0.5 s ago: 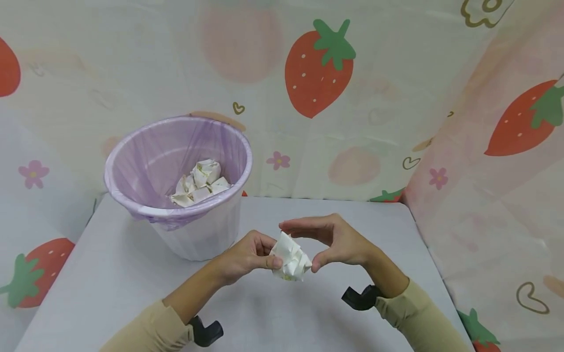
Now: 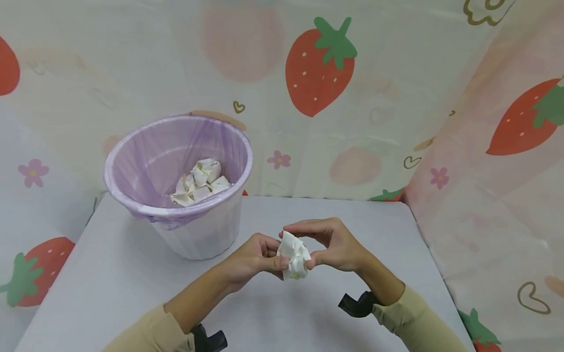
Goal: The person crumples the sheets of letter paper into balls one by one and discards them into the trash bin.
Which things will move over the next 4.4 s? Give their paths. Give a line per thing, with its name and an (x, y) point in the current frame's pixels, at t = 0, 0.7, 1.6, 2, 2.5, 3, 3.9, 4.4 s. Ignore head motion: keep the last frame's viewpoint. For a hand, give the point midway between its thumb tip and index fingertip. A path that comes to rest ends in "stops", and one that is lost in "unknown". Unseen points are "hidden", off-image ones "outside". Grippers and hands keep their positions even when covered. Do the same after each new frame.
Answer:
crumpled white letter paper: (293, 256) (295, 258) (294, 252) (282, 240) (282, 244) (282, 241) (284, 239) (286, 237)
left hand: (290, 257) (291, 254) (295, 254) (284, 241) (285, 245) (285, 244) (286, 241) (291, 244)
right hand: (293, 242) (283, 245) (285, 237) (278, 239) (278, 244) (276, 239) stops

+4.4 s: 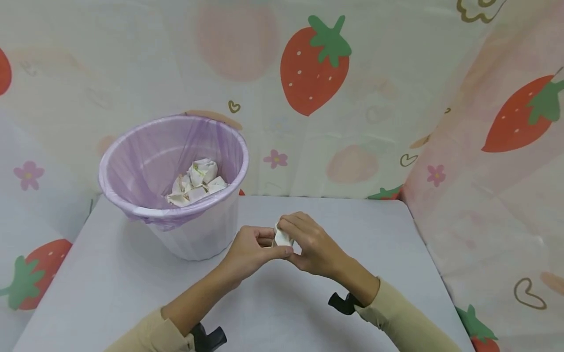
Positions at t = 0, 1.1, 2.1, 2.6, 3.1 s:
crumpled white letter paper: (283, 237) (279, 237) (286, 232) (307, 208) (317, 185)
left hand: (287, 244) (279, 234) (278, 231) (249, 217) (201, 209)
right hand: (274, 237) (271, 237) (276, 233) (297, 209) (306, 187)

